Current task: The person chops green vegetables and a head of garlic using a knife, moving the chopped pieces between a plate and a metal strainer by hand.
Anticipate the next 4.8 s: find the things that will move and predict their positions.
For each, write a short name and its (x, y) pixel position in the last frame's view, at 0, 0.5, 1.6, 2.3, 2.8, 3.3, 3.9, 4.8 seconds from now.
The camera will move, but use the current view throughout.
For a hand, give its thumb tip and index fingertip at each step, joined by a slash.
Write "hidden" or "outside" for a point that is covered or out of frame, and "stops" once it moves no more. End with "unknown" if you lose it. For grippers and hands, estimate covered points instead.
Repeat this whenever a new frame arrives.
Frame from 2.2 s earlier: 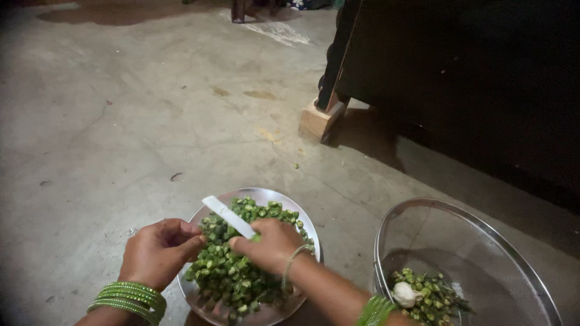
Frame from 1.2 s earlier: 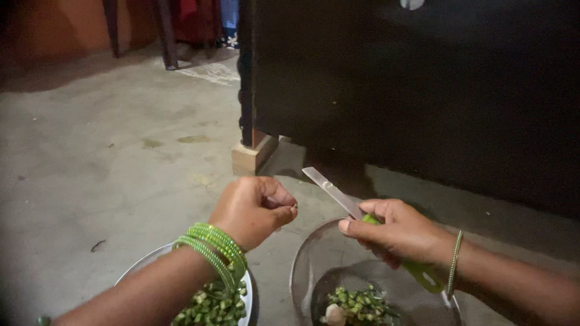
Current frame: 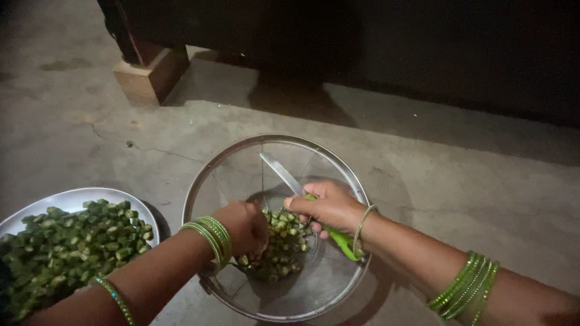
knife with green handle: (306, 197) (311, 203) (312, 208) (309, 183) (289, 186) (285, 200) (289, 198) (198, 197)
green okra pod: hidden hidden hidden (273, 191) (274, 192) (268, 202) (241, 191) (58, 215)
left hand: (259, 243)/(263, 240) (266, 234)/(249, 242) (250, 276)/(257, 258) (272, 198)/(271, 197) (274, 193)/(276, 193) (274, 201)/(274, 203) (242, 192)/(243, 197) (46, 221)/(62, 218)
right hand: (286, 205)/(296, 212) (292, 211)/(298, 218) (293, 214)/(298, 221) (289, 186)/(288, 190) (281, 181)/(287, 206) (274, 191)/(291, 220) (279, 192)/(298, 228) (166, 212)/(190, 224)

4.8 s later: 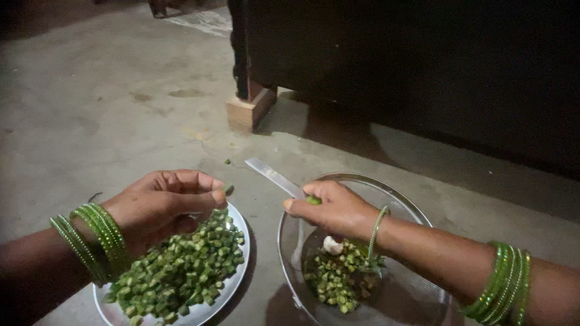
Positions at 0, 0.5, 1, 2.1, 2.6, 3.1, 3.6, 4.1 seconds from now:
knife with green handle: (309, 199) (175, 192) (153, 215) (176, 236) (177, 239) (179, 239) (178, 242) (176, 238)
green okra pod: (226, 193) (161, 201) (140, 229) (164, 249) stops
left hand: (221, 195)/(225, 196) (150, 203)/(168, 195) (139, 228)/(151, 221) (167, 248)/(169, 248) (169, 246)/(169, 247) (163, 251)/(170, 238) (170, 244)/(169, 247) (164, 244)/(170, 234)
right hand: (288, 206)/(298, 220) (159, 185)/(179, 219) (135, 215)/(152, 238) (166, 230)/(173, 259) (167, 234)/(168, 261) (169, 232)/(173, 262) (168, 230)/(177, 265) (166, 233)/(163, 258)

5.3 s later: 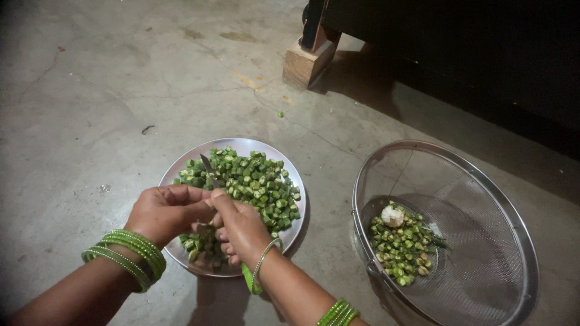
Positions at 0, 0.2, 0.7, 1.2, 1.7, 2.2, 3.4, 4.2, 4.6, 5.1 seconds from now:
knife with green handle: (224, 199) (224, 203) (224, 203) (223, 199) (225, 204) (230, 187) (245, 181) (428, 100) outside outside
green okra pod: (208, 206) (208, 204) (207, 200) (209, 202) (209, 200) (200, 199) (209, 189) (293, 117) (444, 81) (474, 132)
left hand: (210, 208)/(212, 202) (210, 205)/(211, 204) (205, 204)/(200, 200) (210, 205)/(211, 201) (209, 201)/(203, 199) (198, 203)/(193, 200) (203, 195)/(204, 190) (284, 125)/(285, 127) (442, 81)/(419, 98) (470, 129)/(461, 125)
right hand: (216, 191)/(214, 219) (217, 191)/(219, 221) (216, 188)/(225, 227) (216, 194)/(217, 222) (218, 190)/(231, 227) (224, 175)/(234, 216) (231, 190)/(237, 180) (396, 119)/(387, 117) (579, 134)/(552, 127) (558, 144)/(537, 140)

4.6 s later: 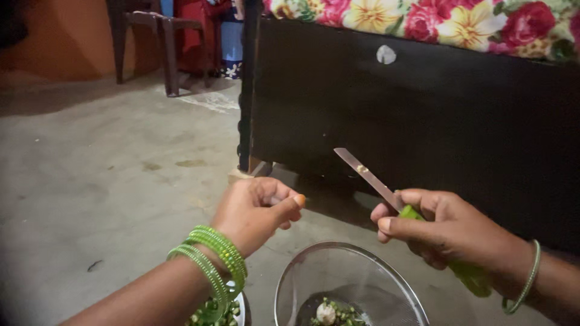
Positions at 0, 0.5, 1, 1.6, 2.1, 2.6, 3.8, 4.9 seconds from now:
knife with green handle: (407, 212) (415, 221) (384, 255) (383, 261) (383, 263) (381, 264) (368, 260) (357, 260)
green okra pod: (305, 199) (353, 223) hidden hidden hidden hidden hidden hidden
left hand: (302, 200)/(295, 210) (350, 221)/(344, 219) (330, 267)/(336, 263) (345, 307)/(349, 290) (351, 302)/(348, 288) (350, 302)/(346, 284) (339, 260)/(338, 259) (342, 260)/(346, 262)
right hand: (384, 224)/(381, 218) (393, 227)/(390, 224) (371, 261)/(366, 257) (372, 267)/(369, 264) (373, 270)/(369, 267) (372, 270)/(367, 268) (355, 263)/(353, 265) (350, 250)/(353, 276)

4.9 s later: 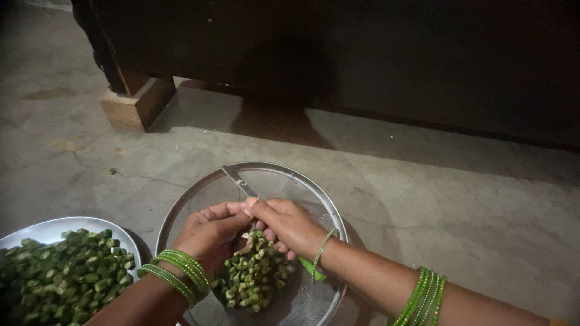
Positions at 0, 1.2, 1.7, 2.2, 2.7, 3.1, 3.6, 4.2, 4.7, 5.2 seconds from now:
knife with green handle: (264, 209) (275, 219) (154, 195) outside outside outside outside outside outside outside
green okra pod: (248, 215) (198, 212) (73, 212) outside outside outside outside outside outside outside
left hand: (248, 211)/(255, 211) (194, 225)/(195, 211) (59, 213)/(67, 215) outside outside outside outside outside outside outside/(4, 320)
right hand: (252, 201)/(262, 229) (255, 242)/(270, 235) (108, 202)/(144, 224) outside outside outside outside outside outside outside

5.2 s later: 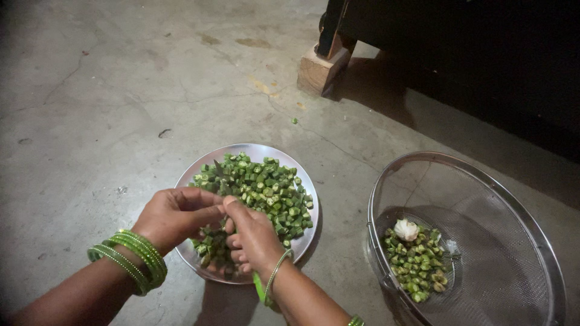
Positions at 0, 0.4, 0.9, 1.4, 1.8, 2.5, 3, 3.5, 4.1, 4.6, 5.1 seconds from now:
right hand: (229, 197)/(230, 227) (227, 197)/(234, 231) (229, 197)/(233, 228) (225, 198)/(237, 233) (234, 196)/(243, 234) (228, 200)/(235, 235) (230, 198)/(226, 228) (229, 201)/(232, 232) (230, 199)/(234, 229) (236, 192)/(236, 226) (227, 203)/(232, 234)

